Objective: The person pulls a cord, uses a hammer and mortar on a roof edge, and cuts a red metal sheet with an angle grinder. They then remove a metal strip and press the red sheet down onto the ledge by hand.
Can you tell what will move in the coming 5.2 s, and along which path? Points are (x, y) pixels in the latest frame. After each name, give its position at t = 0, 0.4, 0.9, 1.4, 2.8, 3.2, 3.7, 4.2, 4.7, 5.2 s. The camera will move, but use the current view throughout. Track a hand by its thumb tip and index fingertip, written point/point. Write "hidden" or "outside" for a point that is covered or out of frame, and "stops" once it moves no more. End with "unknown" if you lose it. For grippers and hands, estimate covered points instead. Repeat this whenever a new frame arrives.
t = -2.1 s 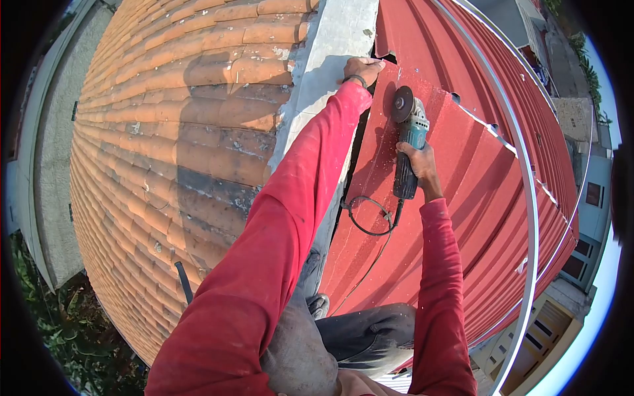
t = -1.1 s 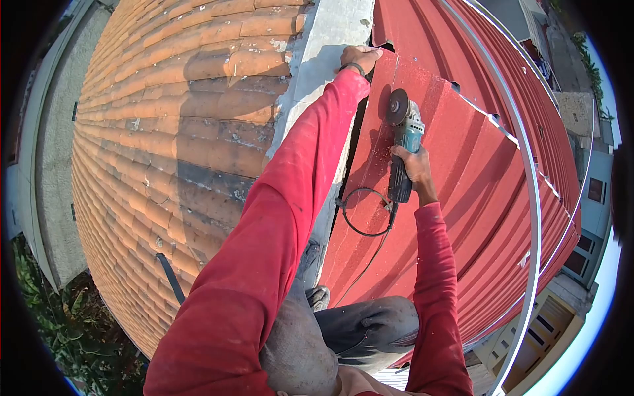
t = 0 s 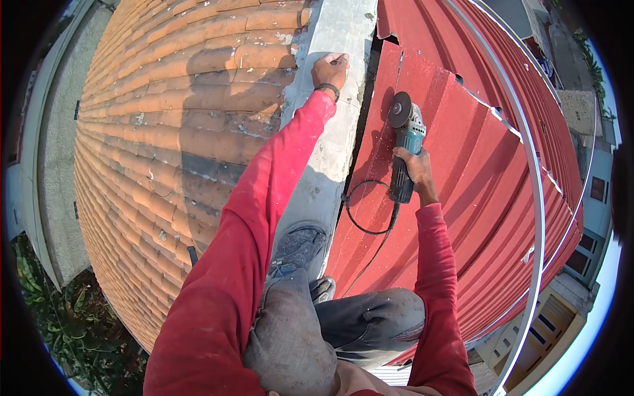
teal angle grinder: (407, 145) (406, 151) (481, 159) (416, 158) (402, 154) (401, 156) (399, 162) (397, 169) (395, 174) (394, 179)
black power cord: (367, 231) (361, 235) (422, 248) (371, 258) stops
left hand: (347, 56)/(345, 58) (339, 211)/(338, 199) (419, 258)/(410, 258) (339, 286)/(326, 278) (351, 251)/(344, 254) (338, 252)/(333, 260) (332, 252)/(327, 262) (326, 251)/(323, 262) stops
right hand: (396, 149)/(399, 149) (396, 156)/(398, 156) (467, 165)/(475, 157) (406, 162)/(408, 163) (391, 156)/(395, 155) (389, 157)/(393, 160) (387, 166)/(391, 166) (385, 172)/(389, 172) (382, 177)/(388, 177) (382, 183)/(387, 181)

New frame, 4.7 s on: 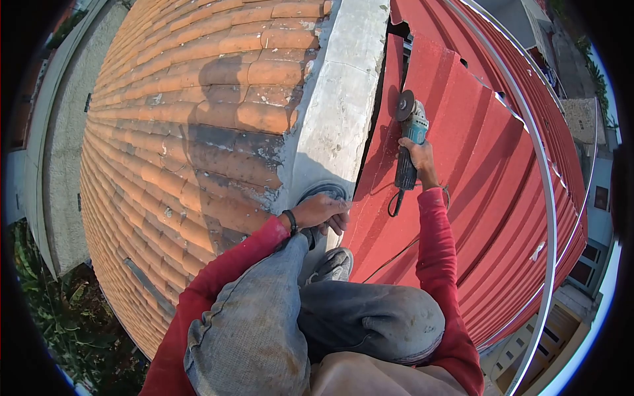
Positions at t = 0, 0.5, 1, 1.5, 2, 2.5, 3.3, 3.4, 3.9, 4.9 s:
teal angle grinder: (412, 138) (411, 143) (410, 147) (409, 149) (407, 153) (406, 160) (403, 166) (403, 168) (401, 175) (397, 187)
left hand: (348, 203)/(342, 221) (348, 203)/(341, 222) (347, 202)/(341, 222) (345, 201)/(341, 222) (347, 201)/(341, 222) (340, 198)/(334, 216) (330, 196)/(328, 212) (330, 196)/(328, 212) (329, 196)/(327, 211) (324, 194)/(323, 210)
right hand: (401, 140)/(405, 142) (401, 146)/(405, 147) (400, 150)/(404, 151) (398, 152)/(402, 152) (397, 157)/(400, 157) (395, 163)/(399, 164) (392, 170)/(397, 170) (392, 170)/(397, 171) (391, 178)/(395, 177) (386, 191)/(392, 188)

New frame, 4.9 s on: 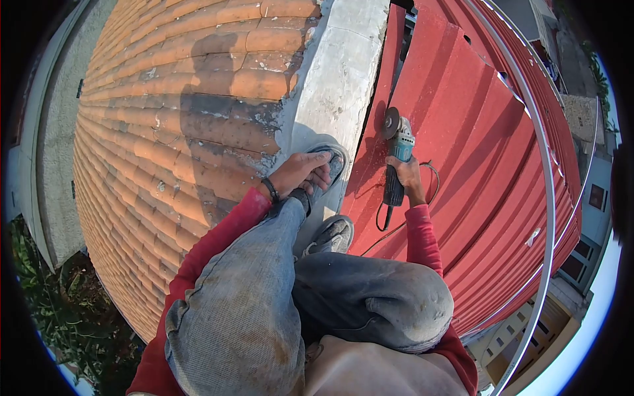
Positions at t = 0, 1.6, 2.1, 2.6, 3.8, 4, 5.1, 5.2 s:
teal angle grinder: (399, 154) (392, 174) (390, 181) (388, 185) (404, 203) (445, 205) (415, 228) (403, 219)
black power cord: (381, 230) (381, 230) (381, 230) (381, 230) (389, 264) (416, 249) (370, 271) (363, 267)
left hand: (325, 155)/(324, 172) (325, 155)/(324, 172) (326, 155)/(324, 173) (326, 155)/(324, 173) (329, 70)/(323, 89) (312, 42)/(310, 63) (293, 224)/(274, 196) (293, 225)/(274, 197)
right hand: (388, 158)/(393, 156) (380, 178)/(385, 176) (378, 184)/(383, 183) (376, 189)/(382, 188) (395, 209)/(400, 204) (434, 214)/(440, 207) (403, 234)/(413, 226) (391, 223)/(398, 218)

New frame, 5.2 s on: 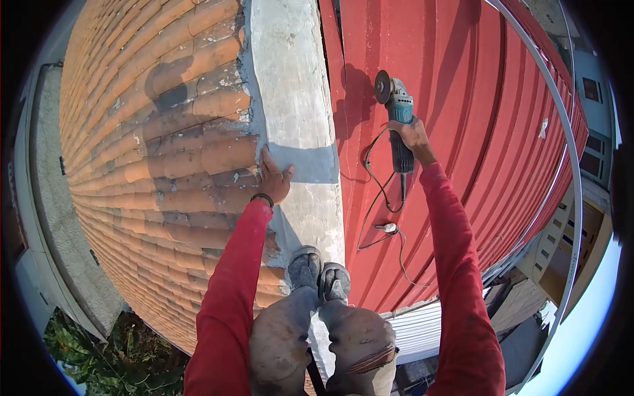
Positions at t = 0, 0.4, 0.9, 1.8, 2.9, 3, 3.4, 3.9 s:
teal angle grinder: (400, 119) (374, 115) (369, 110) (368, 112) (367, 119) (367, 120) (369, 126) (369, 126)
black power cord: (381, 188) (373, 206) (368, 230) stops
left hand: (291, 167)/(262, 147) (288, 169)/(262, 149) (220, 238)/(225, 218) outside outside outside outside outside
right hand: (389, 127)/(396, 121) (363, 122)/(368, 119) (359, 118)/(363, 116) (358, 118)/(362, 118) (357, 126)/(361, 126) (357, 127)/(361, 127) stops

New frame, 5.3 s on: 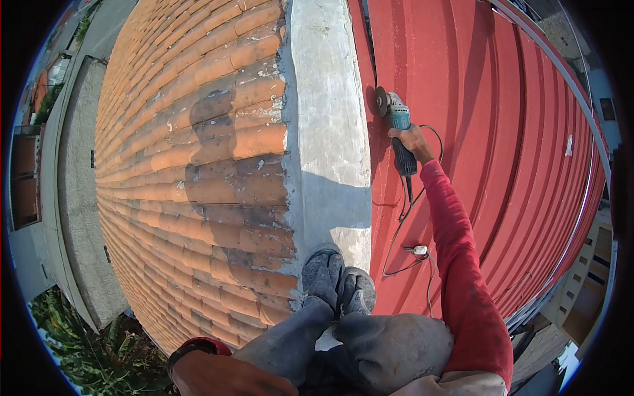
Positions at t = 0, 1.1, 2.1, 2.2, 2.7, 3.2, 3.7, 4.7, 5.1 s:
teal angle grinder: (399, 127) (400, 131) (401, 143) (401, 146) (400, 153) (400, 158) (400, 164) (400, 176) (400, 181)
right hand: (391, 132)/(396, 134) (392, 137)/(397, 136) (391, 149)/(397, 150) (392, 151)/(397, 152) (391, 158)/(396, 159) (390, 164)/(396, 163) (391, 170)/(397, 169) (390, 183)/(395, 180) (391, 188)/(397, 184)

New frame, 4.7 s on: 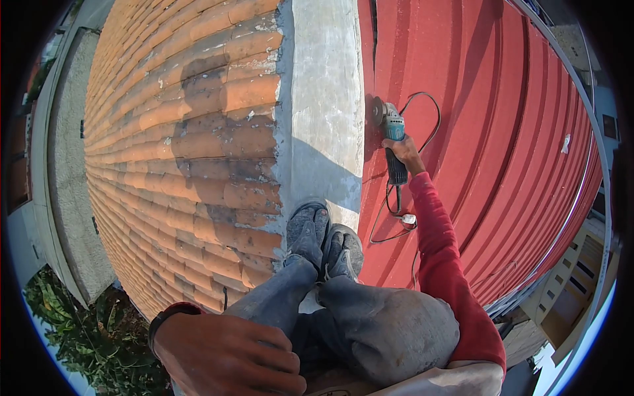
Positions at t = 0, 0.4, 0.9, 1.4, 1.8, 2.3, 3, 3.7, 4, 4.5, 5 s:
teal angle grinder: (394, 137) (394, 142) (393, 147) (393, 151) (393, 155) (392, 159) (391, 166) (390, 170) (390, 172) (390, 174) (389, 178)
right hand: (383, 143)/(389, 140) (384, 148)/(390, 145) (384, 151)/(390, 150) (383, 157)/(390, 153) (383, 160)/(390, 156) (382, 165)/(389, 161) (381, 172)/(386, 166) (380, 176)/(385, 171) (380, 178)/(386, 173) (379, 180)/(386, 176) (379, 185)/(383, 181)

